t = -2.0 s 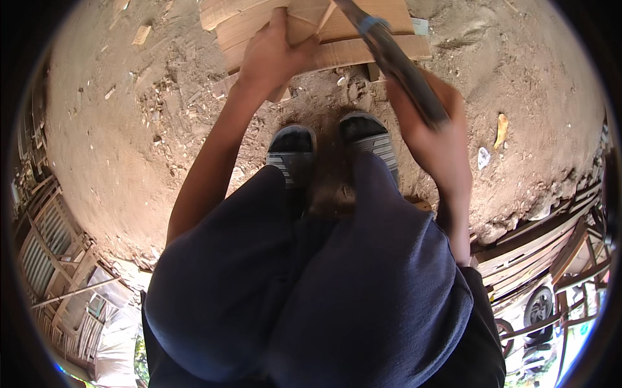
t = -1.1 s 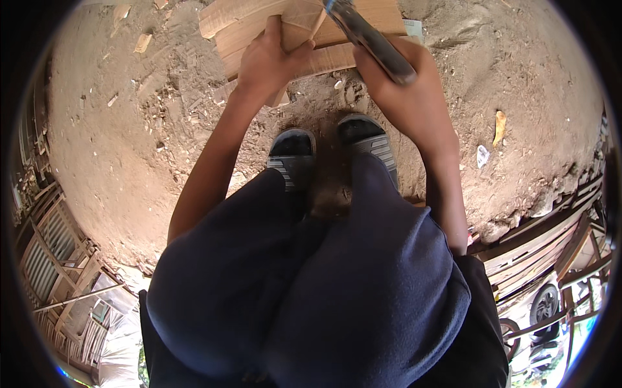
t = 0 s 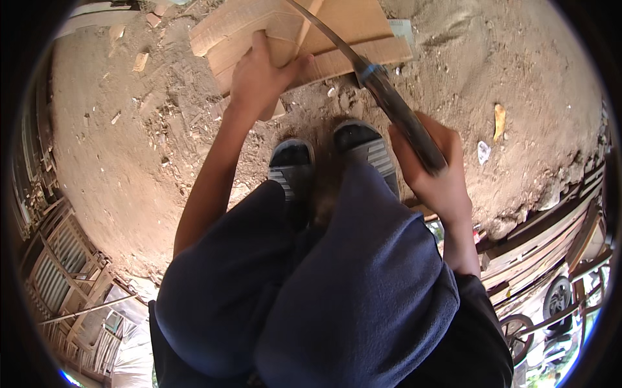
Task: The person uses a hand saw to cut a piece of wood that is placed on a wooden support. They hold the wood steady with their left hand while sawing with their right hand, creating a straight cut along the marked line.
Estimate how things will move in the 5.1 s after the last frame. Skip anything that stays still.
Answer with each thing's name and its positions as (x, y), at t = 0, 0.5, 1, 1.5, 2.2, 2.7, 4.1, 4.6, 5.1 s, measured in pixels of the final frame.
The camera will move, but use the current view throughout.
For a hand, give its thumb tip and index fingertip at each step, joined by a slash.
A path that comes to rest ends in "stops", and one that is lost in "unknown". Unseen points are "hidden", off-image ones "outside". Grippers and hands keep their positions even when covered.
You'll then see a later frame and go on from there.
hand saw with dark handle and blue tie: (367, 72) (342, 36) (326, 17) (346, 56) (329, 23) (345, 44) (366, 73) (345, 39) (420, 143)
left hand: (311, 61)/(268, 45) (302, 56)/(270, 42) (301, 56)/(272, 45) (297, 58)/(268, 44) (301, 55)/(273, 40) (301, 55)/(271, 37) (294, 56)/(261, 40) (295, 56)/(264, 34) (299, 54)/(267, 36)
right hand: (385, 124)/(386, 120) (368, 91)/(369, 91) (363, 79)/(363, 82) (376, 111)/(375, 109) (364, 74)/(370, 81) (370, 99)/(371, 102) (384, 123)/(385, 125) (380, 97)/(380, 97) (429, 188)/(425, 193)

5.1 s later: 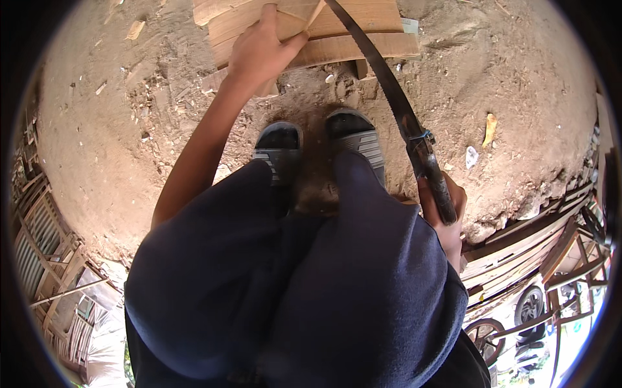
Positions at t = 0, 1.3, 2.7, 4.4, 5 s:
hand saw with dark handle and blue tie: (417, 138) (417, 165) (421, 160) hidden (371, 193)
left hand: (305, 34)/(274, 12) (304, 35)/(271, 11) (305, 34)/(274, 9) (304, 35)/(279, 6) (305, 38)/(276, 27)
right hand: (423, 183)/(418, 187) (422, 207)/(419, 211) (419, 197)/(417, 194) unknown

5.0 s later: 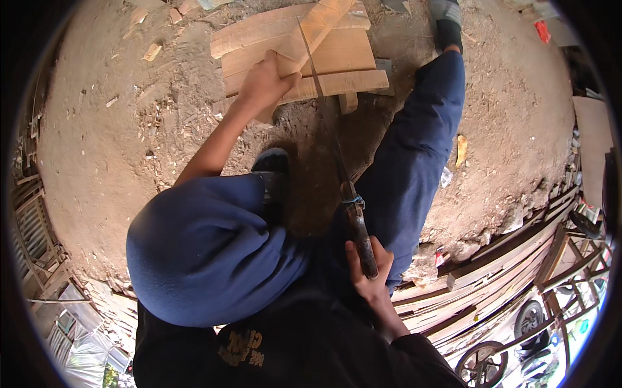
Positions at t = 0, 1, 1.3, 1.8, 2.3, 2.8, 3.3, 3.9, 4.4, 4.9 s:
hand saw with dark handle and blue tie: (352, 199) (344, 200) (350, 196) (357, 201) (340, 186) (347, 199) (346, 180) (353, 175) (355, 186) (343, 158)
left hand: (298, 74)/(276, 64) (282, 79)/(256, 64) (283, 77)/(257, 63) (283, 74)/(256, 55) (279, 69)/(254, 58) (274, 65)/(249, 53) (277, 66)/(252, 52) (275, 67)/(249, 51) (274, 68)/(248, 50) (272, 65)/(245, 46)
right hand: (348, 242)/(356, 254) (341, 237)/(351, 249) (348, 231)/(357, 244) (354, 239)/(360, 249) (337, 224)/(345, 236) (344, 232)/(352, 246) (346, 219)/(351, 228) (354, 215)/(359, 225) (356, 222)/(361, 231) (346, 200)/(351, 208)

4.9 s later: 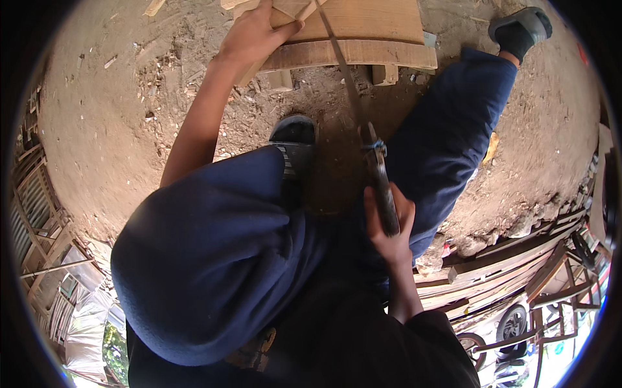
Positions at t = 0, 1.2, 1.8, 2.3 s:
hand saw with dark handle and blue tie: (373, 145) (374, 154) (385, 198) (380, 160)
right hand: (370, 194)/(374, 204) (371, 200)/(376, 211) (379, 238)/(380, 240) (378, 214)/(382, 224)

